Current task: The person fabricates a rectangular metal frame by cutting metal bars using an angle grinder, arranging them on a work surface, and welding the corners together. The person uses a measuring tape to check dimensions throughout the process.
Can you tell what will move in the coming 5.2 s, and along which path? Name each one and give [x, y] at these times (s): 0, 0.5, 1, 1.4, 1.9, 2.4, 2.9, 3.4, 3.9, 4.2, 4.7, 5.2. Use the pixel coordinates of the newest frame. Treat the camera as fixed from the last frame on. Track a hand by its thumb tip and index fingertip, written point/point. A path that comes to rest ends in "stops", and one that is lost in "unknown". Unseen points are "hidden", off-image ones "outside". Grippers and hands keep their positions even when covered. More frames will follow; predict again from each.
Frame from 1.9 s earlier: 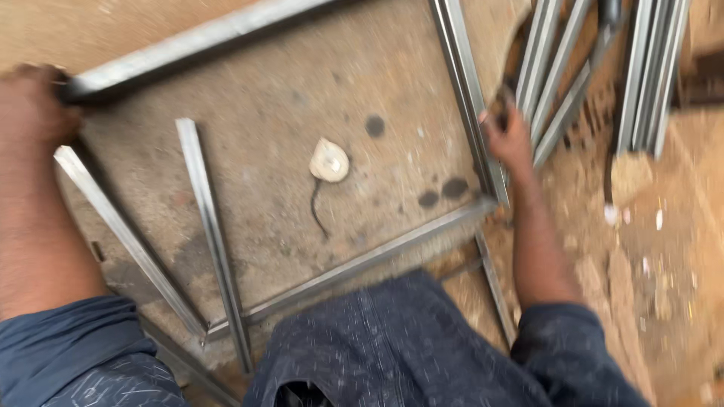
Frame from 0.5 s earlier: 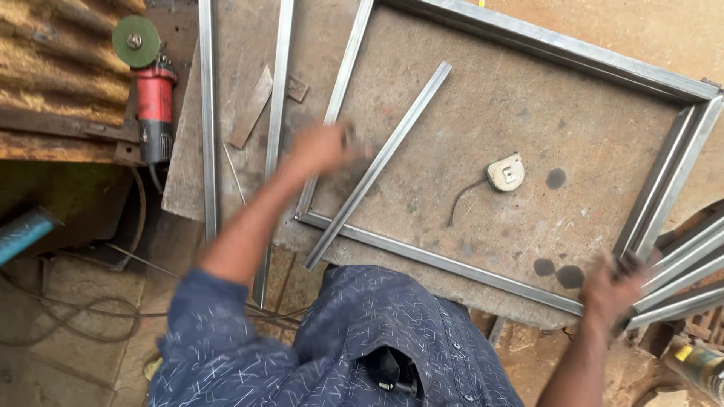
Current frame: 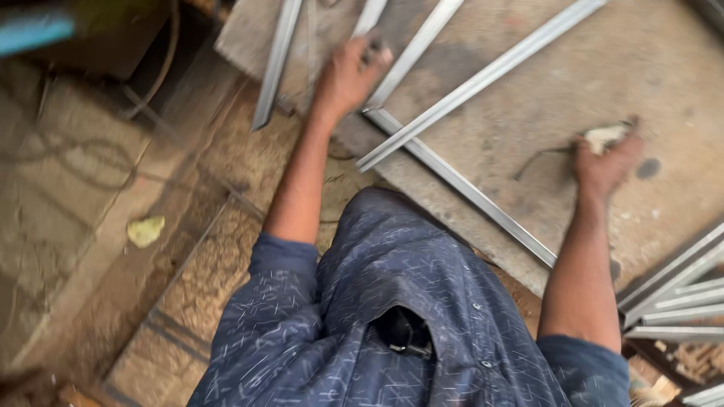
white and green tape measure: [605, 137] [522, 162] [545, 233] [552, 296] [536, 328] [515, 305] [526, 305] [534, 327] [533, 332] [525, 319] [536, 315] [541, 321]
long mitred steel bar: [370, 16] [370, 16] [370, 16] outside [487, 227] [481, 217] [491, 223] [485, 251] [483, 242] [478, 231] [495, 230] [498, 233]
short mitred steel bar: [481, 81] [460, 103] outside [420, 26] stops
left hand: [387, 59]/[375, 38] [433, 132]/[430, 116] [391, 53]/[377, 37] [375, 28]/outside [493, 241]/[515, 228] [488, 240]/[512, 231] [492, 237]/[507, 226] [472, 243]/[480, 241] [475, 236]/[498, 238] [474, 239]/[492, 237] [490, 239]/[508, 229] [487, 236]/[503, 222]
right hand: [577, 140]/[637, 118] [541, 161]/[532, 132] [575, 237]/[559, 207] [601, 309]/[570, 275] [579, 319]/[566, 293] [548, 301]/[540, 293] [557, 303]/[562, 299] [567, 328]/[564, 325] [563, 326]/[559, 323] [555, 318]/[561, 319] [559, 314]/[588, 340] [561, 318]/[593, 347]

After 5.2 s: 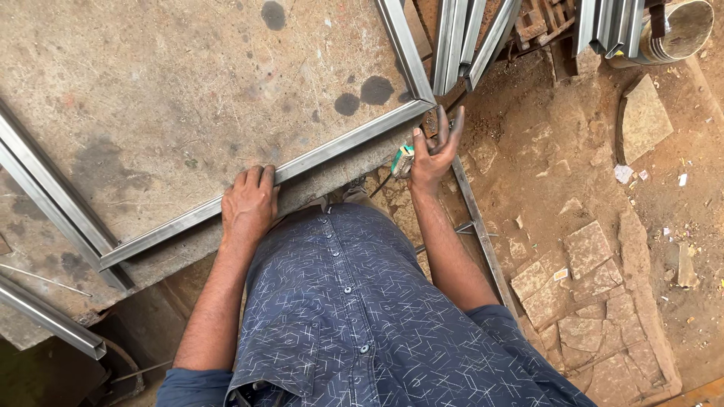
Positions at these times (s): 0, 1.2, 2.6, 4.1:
white and green tape measure: [403, 161] [388, 199] [426, 207] [469, 213]
long mitred steel bar: [271, 179] [258, 185] [272, 154] [265, 169]
left hand: [276, 188]/[268, 167] [269, 181]/[269, 171] outside [337, 145]/[329, 130]
right hand: [419, 133]/[465, 109] [393, 192]/[392, 180] [421, 220]/[420, 186] [464, 224]/[461, 202]

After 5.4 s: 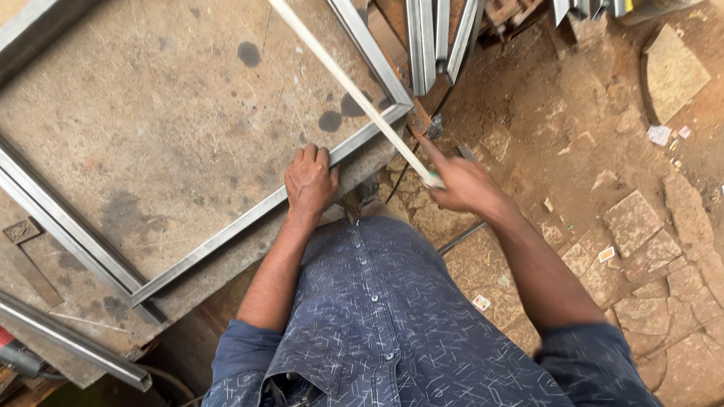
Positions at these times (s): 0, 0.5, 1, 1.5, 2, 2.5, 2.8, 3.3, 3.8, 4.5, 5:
white and green tape measure: [437, 182] [291, 79] [309, 67] stops
blue and black welding electrode holder: hidden hidden hidden outside [610, 86] [515, 169] [493, 165] [484, 162] [484, 161] [484, 162] [484, 167]
long mitred steel bar: [275, 200] [274, 203] [272, 193] [274, 198] [287, 184] [286, 178] stops
left hand: [334, 169]/[325, 156] [340, 165]/[330, 150] [339, 166]/[329, 144] [336, 178]/[328, 150] [335, 166]/[325, 151] [330, 158]/[318, 146] [328, 157]/[316, 146] [327, 159]/[317, 146] [326, 157]/[316, 146] [334, 156]/[320, 147] [333, 154]/[322, 144]
right hand: [438, 190]/[424, 139] [290, 77]/[267, 36] outside outside [581, 132]/[595, 112] [485, 193]/[515, 160] [464, 192]/[495, 157] [458, 191]/[486, 155] stops

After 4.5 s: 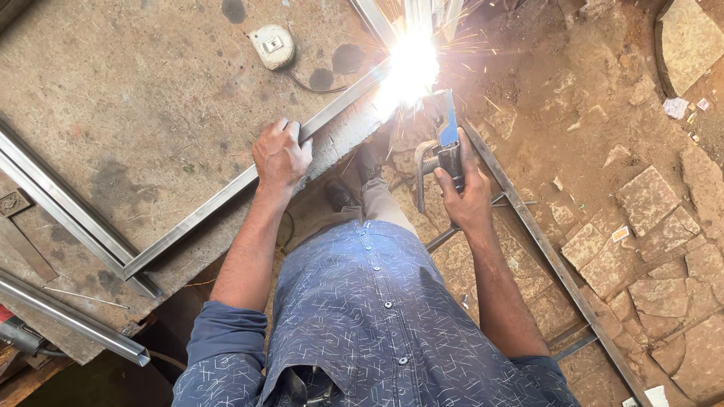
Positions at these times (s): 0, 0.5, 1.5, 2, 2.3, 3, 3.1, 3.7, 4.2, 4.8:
white and green tape measure: [273, 46] [273, 46] [273, 46] [273, 46] [273, 46] [333, 63] [332, 54] [211, 184] [206, 324] [275, 354]
blue and black welding electrode holder: [446, 141] [447, 147] outside outside outside outside stops
long mitred steel bar: [265, 166] [265, 167] [274, 190] [310, 194] [312, 185] [304, 218] [304, 216] [287, 229] [238, 299] [238, 299]
left hand: [311, 143]/[296, 134] [309, 141]/[298, 131] [327, 162]/[319, 149] [276, 239]/[271, 226] [276, 222]/[276, 219] [301, 210]/[303, 221] [304, 205]/[308, 217] [303, 203]/[290, 199] [264, 261]/[229, 273] [310, 310]/[315, 303]
right hand: [438, 171]/[464, 129] [438, 174]/[464, 131] outside outside unknown

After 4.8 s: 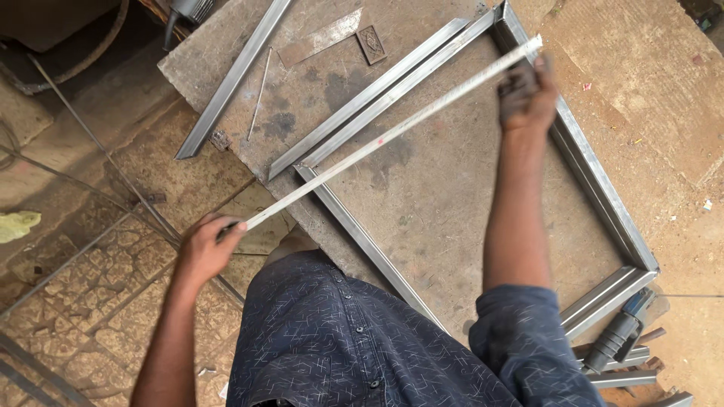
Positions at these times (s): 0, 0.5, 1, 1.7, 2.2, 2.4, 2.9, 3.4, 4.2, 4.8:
white and green tape measure: [226, 232] [250, 216] [245, 223] [251, 216] [418, 178] [442, 181] [465, 189] [476, 191] [484, 199] [466, 198]
long mitred steel bar: [373, 251] [329, 202] [329, 202] [335, 203] [435, 238] stops
short mitred steel bar: [368, 97] [368, 97] [368, 97] [368, 97] [368, 97] [411, 68] [403, 53] [395, 63] [420, 71] [401, 87]
left hand: [246, 226]/[241, 219] [269, 208]/[254, 207] [272, 211]/[259, 208] [284, 207]/[270, 193] [428, 182]/[403, 133] [386, 109]/[375, 86] [365, 85]/[365, 69] [392, 87]/[379, 66] [413, 91]/[407, 73] [414, 95]/[408, 72]
right hand: [533, 67]/[526, 58] [332, 225]/[342, 187] [342, 221]/[346, 201] [332, 218]/[351, 183] [426, 175]/[405, 163] [444, 182]/[436, 169] [465, 202]/[447, 194] [473, 197]/[452, 191] [474, 204]/[452, 200] [470, 203]/[447, 199]

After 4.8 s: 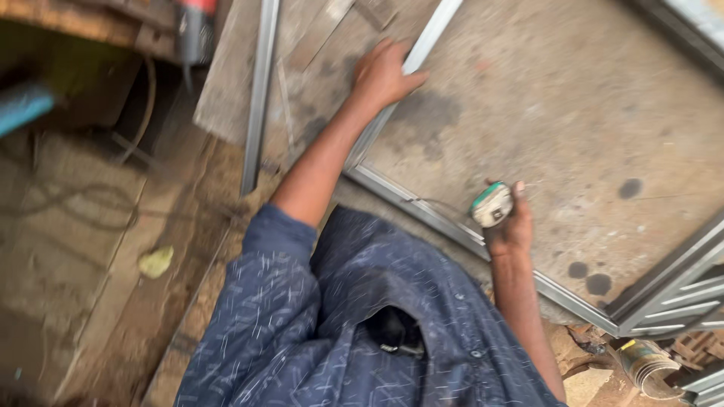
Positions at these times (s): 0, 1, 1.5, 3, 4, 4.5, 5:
white and green tape measure: [491, 205] [498, 184] [498, 188] [501, 175] [647, 322] [649, 351] [590, 298]
short mitred steel bar: [409, 68] [415, 38] [417, 30] [419, 36] [390, 108] stops
left hand: [422, 76]/[410, 50] [414, 60]/[405, 38] [414, 55]/[403, 38] [429, 44]/[399, 8] [285, 150]/[285, 131] [330, 139]/[324, 119] [333, 133]/[335, 129]
right hand: [523, 184]/[494, 183] [510, 172]/[507, 163] [511, 177]/[506, 168] [514, 170]/[518, 158] [628, 306]/[642, 297] [626, 322]/[652, 322] unknown

